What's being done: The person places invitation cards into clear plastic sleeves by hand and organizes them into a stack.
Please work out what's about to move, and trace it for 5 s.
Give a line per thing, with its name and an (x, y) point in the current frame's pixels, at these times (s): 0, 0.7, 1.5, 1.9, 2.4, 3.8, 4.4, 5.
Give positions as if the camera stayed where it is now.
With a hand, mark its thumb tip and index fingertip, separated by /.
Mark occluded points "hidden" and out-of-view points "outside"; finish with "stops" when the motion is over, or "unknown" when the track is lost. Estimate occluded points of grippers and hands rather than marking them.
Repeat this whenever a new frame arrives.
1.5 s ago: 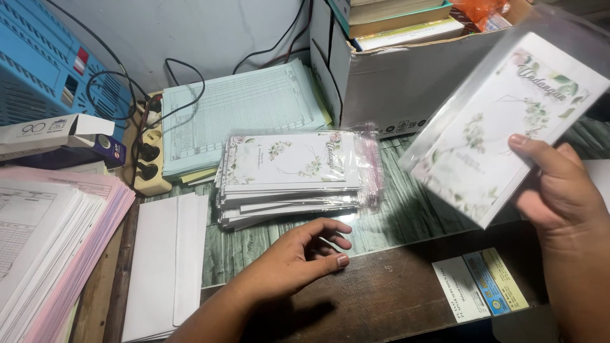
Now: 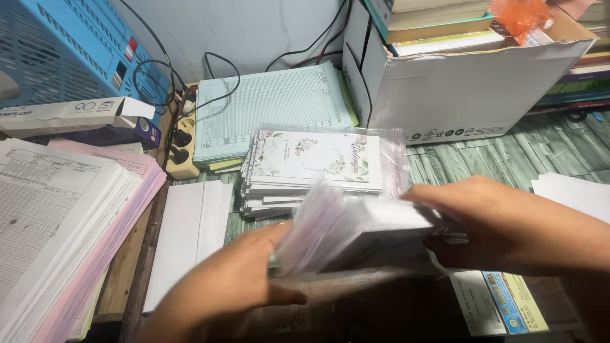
bundle of sleeved floral invitation cards: (367, 233) (395, 292) (371, 279) (361, 195) (376, 217) (364, 251) (371, 258) (361, 248)
left hand: (311, 303)/(321, 235) (272, 299)/(309, 214) (309, 265)/(306, 226) (327, 301)/(297, 210) (304, 258)/(315, 228) (305, 287)/(264, 223) (289, 285)/(280, 258) (285, 280)/(282, 250)
right hand: (441, 253)/(402, 221) (413, 274)/(390, 260) (381, 262)/(360, 242) (390, 225)/(383, 191) (460, 234)/(455, 174) (431, 252)/(424, 237) (444, 276)/(422, 221) (440, 262)/(426, 220)

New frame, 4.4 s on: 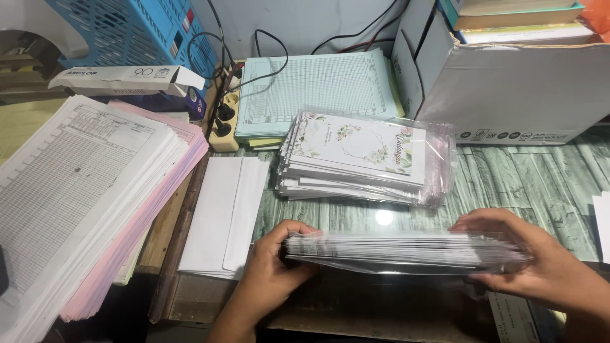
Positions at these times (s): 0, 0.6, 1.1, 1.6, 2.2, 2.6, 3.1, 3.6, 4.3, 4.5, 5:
bundle of sleeved floral invitation cards: (402, 252) (393, 241) (393, 239) (384, 240) (386, 263) stops
left hand: (319, 266)/(313, 238) (315, 261)/(315, 231) (318, 255)/(312, 229) (316, 245)/(320, 224) (333, 251)/(298, 200) (352, 299)/(337, 193) (320, 161)/(305, 131) (325, 179)/(307, 144) (321, 185)/(345, 146) (326, 186)/(345, 149) (334, 183)/(345, 151)
right hand: (478, 283)/(462, 223) (476, 267)/(466, 222) (472, 270)/(463, 215) (479, 241)/(461, 225) (462, 255)/(459, 221) (470, 253)/(485, 201) (464, 146)/(462, 152) (442, 155)/(458, 173) (416, 183)/(416, 149) (412, 198)/(412, 152) (414, 186)/(415, 156)

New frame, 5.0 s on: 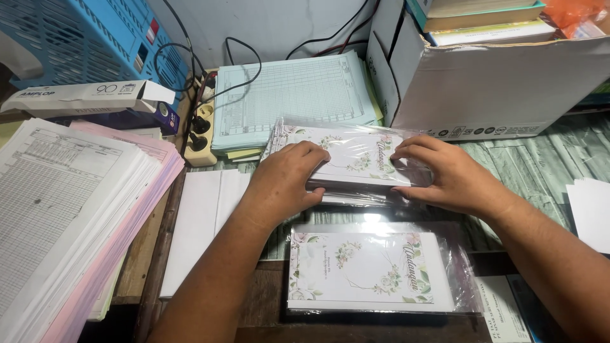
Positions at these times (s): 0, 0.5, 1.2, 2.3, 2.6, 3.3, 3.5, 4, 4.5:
bundle of sleeved floral invitation cards: (349, 155) (348, 154) (353, 147) (353, 145) (365, 123) (366, 132) (360, 138) (360, 138) (354, 141)
left hand: (316, 193)/(325, 160) (323, 185)/(327, 160) (327, 170)/(327, 151) (283, 150)/(265, 135) (288, 143)/(288, 118) (290, 150)/(285, 121) (295, 155)/(279, 109) (304, 149)/(297, 128) (306, 151)/(293, 126)
right hand: (397, 190)/(395, 159) (398, 191)/(395, 159) (406, 171)/(398, 154) (413, 158)/(413, 160) (441, 139)/(486, 89) (414, 147)/(440, 111) (410, 147)/(436, 115) (414, 143)/(455, 88) (385, 167)/(387, 102)

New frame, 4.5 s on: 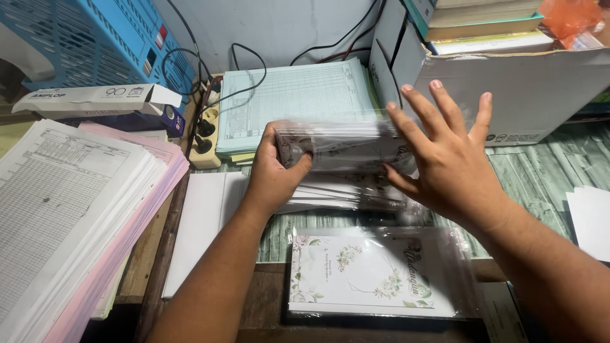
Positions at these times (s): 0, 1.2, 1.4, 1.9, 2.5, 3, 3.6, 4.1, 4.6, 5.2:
bundle of sleeved floral invitation cards: (357, 146) (356, 153) (356, 153) (358, 152) (363, 150) (360, 145) (356, 142) (353, 150) (382, 205) (384, 258)
left hand: (310, 156)/(298, 131) (315, 158)/(278, 110) (345, 177)/(317, 129) (322, 167)/(273, 96) (312, 156)/(303, 141) (308, 151)/(300, 134) (300, 142)/(292, 123) (296, 148)/(289, 131) (307, 199)/(289, 149) (314, 254)/(290, 195)
right hand: (387, 172)/(390, 108) (364, 192)/(356, 125) (365, 187)/(357, 125) (366, 189)/(358, 126) (425, 180)/(490, 87) (454, 161)/(452, 102) (419, 150)/(421, 143) (425, 153)/(424, 152) (481, 204)/(473, 187) (469, 257)/(489, 256)

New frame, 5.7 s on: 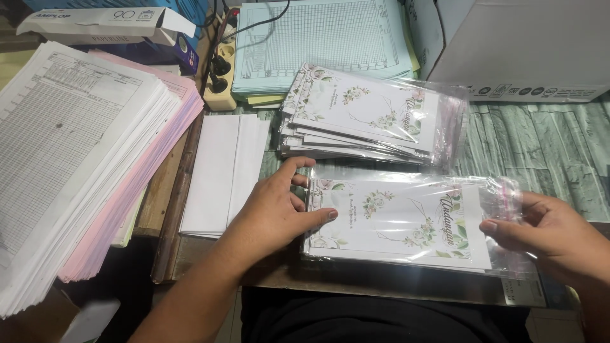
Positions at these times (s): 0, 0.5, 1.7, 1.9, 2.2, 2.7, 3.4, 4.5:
bundle of sleeved floral invitation cards: (370, 109) (370, 109) (370, 109) (370, 109) (376, 109) (367, 108) (368, 93) (383, 84)
left hand: (335, 215)/(316, 167) (335, 216)/(318, 175) (328, 194)/(289, 143) (304, 139)/(296, 102) (324, 133)/(329, 105) (328, 143)/(336, 105) (336, 106)/(335, 96) (317, 106)/(297, 87)
right hand: (488, 229)/(486, 218) (481, 229)/(478, 220) (501, 221)/(490, 208) (543, 167)/(530, 156) (477, 122)/(475, 103) (398, 162)/(397, 116) (408, 124)/(398, 101) (412, 83)/(406, 78)

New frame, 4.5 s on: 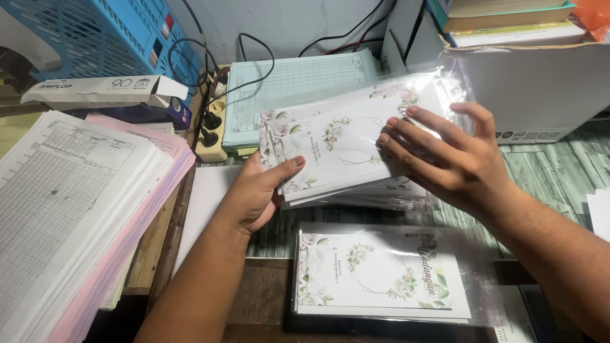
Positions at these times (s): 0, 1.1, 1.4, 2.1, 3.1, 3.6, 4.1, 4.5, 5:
bundle of sleeved floral invitation cards: (360, 141) (357, 149) (356, 143) (360, 139) (355, 144) (350, 143) (364, 147) (397, 231) (405, 221)
left hand: (300, 163)/(282, 141) (301, 160)/(300, 148) (301, 164)/(276, 121) (320, 162)/(283, 118) (294, 155)/(287, 128) (285, 150)/(280, 133) (282, 163)/(261, 118) (226, 255)/(247, 218) (297, 231)/(291, 179)
right hand: (385, 142)/(378, 139) (422, 146)/(420, 136) (415, 143)/(415, 128) (406, 149)/(405, 131) (409, 146)/(415, 123) (426, 142)/(429, 137) (476, 143)/(483, 134) (574, 214)/(577, 235) (540, 223)/(536, 224)

